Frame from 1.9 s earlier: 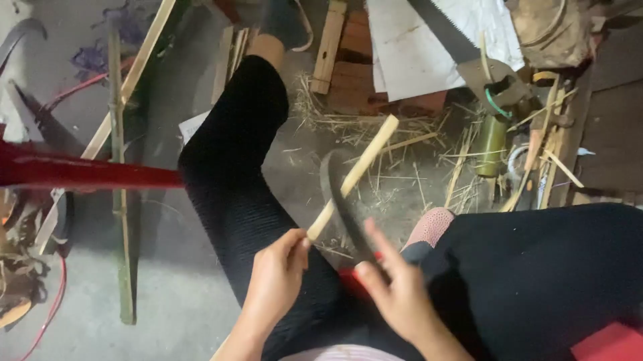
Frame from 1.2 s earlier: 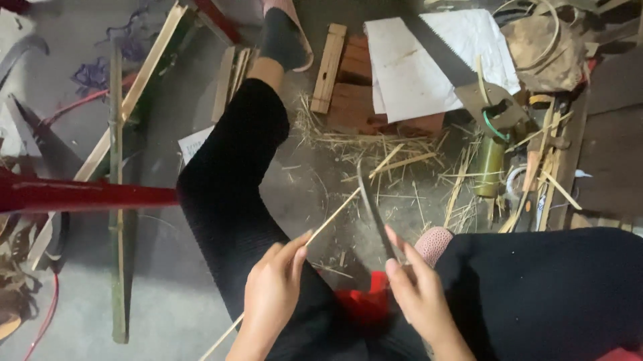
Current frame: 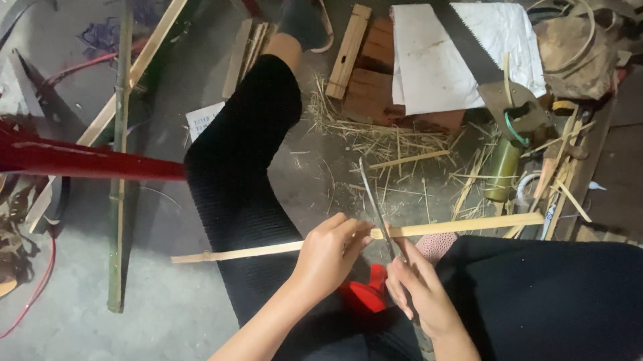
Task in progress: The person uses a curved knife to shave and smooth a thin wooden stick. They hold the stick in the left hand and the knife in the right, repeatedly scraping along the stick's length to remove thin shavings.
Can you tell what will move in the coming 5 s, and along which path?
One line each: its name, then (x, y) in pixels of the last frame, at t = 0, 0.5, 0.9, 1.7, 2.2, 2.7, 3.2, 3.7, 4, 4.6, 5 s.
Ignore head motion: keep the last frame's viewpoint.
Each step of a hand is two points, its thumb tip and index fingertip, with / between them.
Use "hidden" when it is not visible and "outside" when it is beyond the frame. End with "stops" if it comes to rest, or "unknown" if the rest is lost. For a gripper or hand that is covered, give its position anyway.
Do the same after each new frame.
thin pale bamboo stick: (372, 234) (379, 236) (384, 236) (328, 254) (323, 256) (319, 259) (329, 241) (321, 238) (320, 239) (342, 235) (292, 238)
curved hooked knife: (396, 256) (415, 256) (417, 256) (367, 266) (360, 277) (369, 285) (367, 278) (356, 262) (354, 263) (352, 269) (425, 231)
left hand: (368, 238)/(370, 230) (296, 259)/(290, 267) (305, 256)/(308, 262) (343, 245)/(348, 253) (336, 249)/(341, 259) (338, 250)/(336, 262) (337, 237)/(353, 231) (322, 236)/(329, 243) (324, 237)/(333, 244) (325, 246)/(321, 259) (283, 244)/(292, 253)
right hand: (394, 259)/(383, 224) (414, 257)/(397, 221) (415, 257)/(402, 220) (368, 273)/(370, 277) (356, 282)/(360, 278) (368, 300)/(367, 284) (359, 293)/(363, 275) (351, 273)/(350, 237) (349, 270)/(363, 228) (346, 284)/(363, 234) (421, 242)/(440, 199)

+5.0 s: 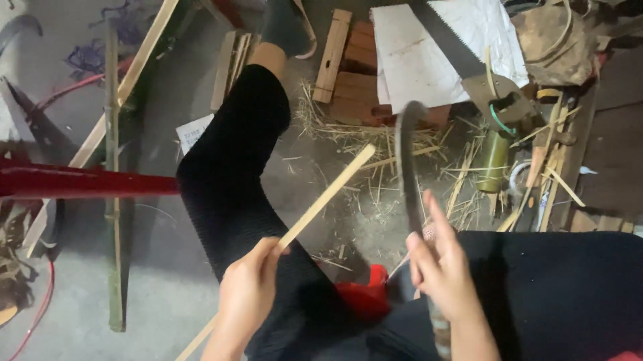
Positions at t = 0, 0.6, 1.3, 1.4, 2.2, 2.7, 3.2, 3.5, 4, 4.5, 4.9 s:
thin pale bamboo stick: (284, 242) (332, 239) (313, 251) (313, 253) (294, 256) (285, 261) (300, 247) (297, 245) (296, 243) (281, 245) (300, 218)
curved hooked knife: (415, 226) (371, 253) (361, 255) (358, 256) (333, 260) (322, 262) (336, 248) (334, 258) (320, 264) (429, 211) (396, 244)
left hand: (276, 248)/(286, 256) (329, 248)/(332, 257) (332, 234)/(338, 239) (331, 238)/(337, 240) (301, 246)/(312, 245) (292, 258)/(303, 258) (296, 250)/(307, 261) (292, 246)/(305, 253) (288, 245)/(300, 259) (272, 248)/(283, 262) (296, 229)/(305, 215)
right hand: (412, 237)/(428, 192) (370, 263)/(370, 217) (369, 256)/(357, 226) (367, 254)/(355, 225) (331, 274)/(344, 261) (318, 280)/(337, 270) (333, 269)/(351, 265) (330, 272)/(342, 266) (324, 286)/(342, 281) (433, 217)/(421, 214) (401, 266)/(405, 235)

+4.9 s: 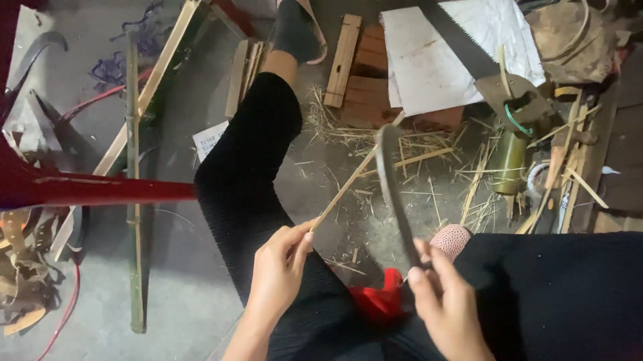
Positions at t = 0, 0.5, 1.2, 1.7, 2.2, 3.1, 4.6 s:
thin pale bamboo stick: (313, 226) (323, 223) (292, 205) (323, 220) (343, 227) (360, 251) (333, 216)
curved hooked knife: (410, 251) (394, 267) (372, 223) (386, 221) (404, 239) (404, 239) (410, 270)
left hand: (310, 237)/(319, 222) (323, 236)/(327, 218) (290, 213)/(295, 204) (322, 222)/(333, 222) (339, 230)/(350, 245) (356, 253)/(362, 277) (328, 219)/(344, 224)
right hand: (416, 273)/(419, 242) (400, 283)/(392, 244) (363, 217)/(379, 210) (367, 204)/(387, 195) (382, 169)/(380, 181) (448, 158)/(419, 179) (409, 301)/(417, 261)

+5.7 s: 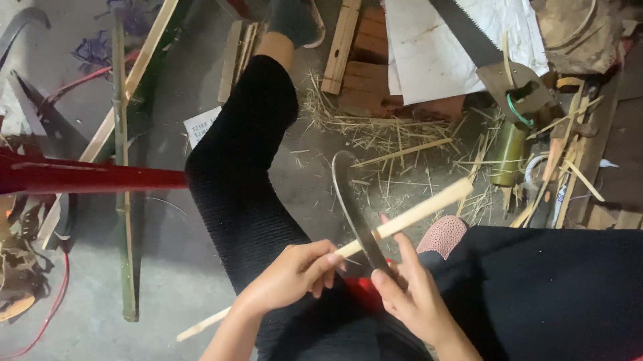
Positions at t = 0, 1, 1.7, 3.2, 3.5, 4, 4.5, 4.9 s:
thin pale bamboo stick: (342, 254) (331, 267) (319, 266) (309, 219) (296, 205) (299, 169) (294, 145) (325, 141)
curved hooked knife: (379, 263) (398, 238) (401, 223) (425, 248) (435, 248) (434, 246) (431, 243) (431, 237)
left hand: (338, 256)/(337, 274) (322, 276)/(331, 285) (308, 273)/(308, 296) (304, 215)/(312, 225) (294, 208)/(298, 209) (286, 192)/(292, 198) (293, 106)/(293, 107) (324, 151)/(322, 157)
right hand: (375, 272)/(385, 218) (392, 243)/(403, 210) (399, 228)/(406, 217) (434, 235)/(403, 205) (453, 243)/(407, 212) (442, 251)/(395, 230) (429, 242)/(397, 219) (433, 238)/(403, 219)

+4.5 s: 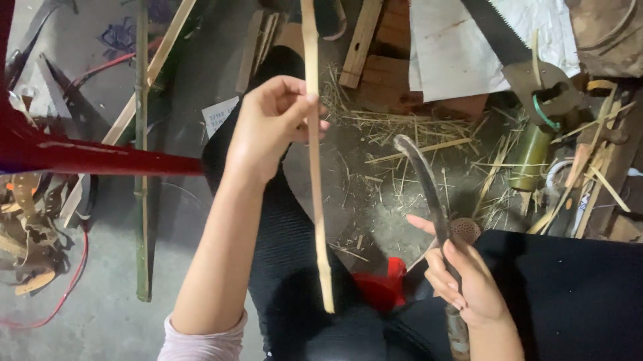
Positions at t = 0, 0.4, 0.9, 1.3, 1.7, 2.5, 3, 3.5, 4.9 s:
thin pale bamboo stick: (313, 135) (345, 133) (361, 219) (333, 245) (337, 245) (320, 245) (301, 246) (334, 263) (323, 241)
curved hooked knife: (446, 243) (446, 235) (373, 263) (355, 265) (362, 245) (369, 246) (400, 227) (408, 245) (341, 280)
left hand: (315, 96)/(315, 97) (342, 144)/(341, 150) (345, 232)/(342, 239) (330, 251)/(333, 259) (327, 254)/(332, 257) (312, 254)/(316, 252) (293, 256)/(297, 248) (328, 269)/(325, 280) (307, 258)/(309, 265)
right hand: (445, 241)/(413, 216) (449, 238)/(418, 217) (369, 270)/(379, 230) (355, 273)/(364, 236) (361, 265)/(373, 232) (366, 261)/(377, 233) (393, 233)/(399, 224) (409, 245)/(387, 214) (332, 292)/(348, 270)

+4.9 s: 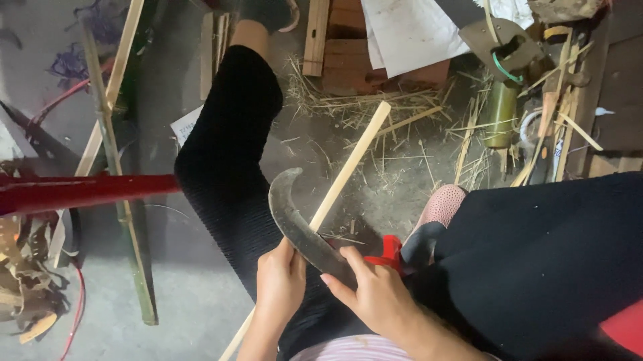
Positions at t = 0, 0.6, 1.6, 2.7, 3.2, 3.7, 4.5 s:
thin pale bamboo stick: (309, 231) (302, 223) (325, 203) (303, 251) (318, 231) (321, 234) (325, 232)
curved hooked knife: (333, 265) (358, 230) (358, 250) (390, 210) (340, 263) (340, 254) (344, 263)
left hand: (297, 250)/(300, 257) (293, 220)/(313, 239) (323, 221)/(330, 245) (298, 260)/(313, 262) (312, 246)/(319, 256) (312, 250)/(322, 254) (309, 257)/(320, 263)
right hand: (326, 278)/(339, 254) (357, 241)/(358, 211) (361, 260)/(360, 227) (391, 221)/(387, 235) (341, 280)/(359, 272) (341, 271)/(360, 270) (342, 279)/(362, 268)

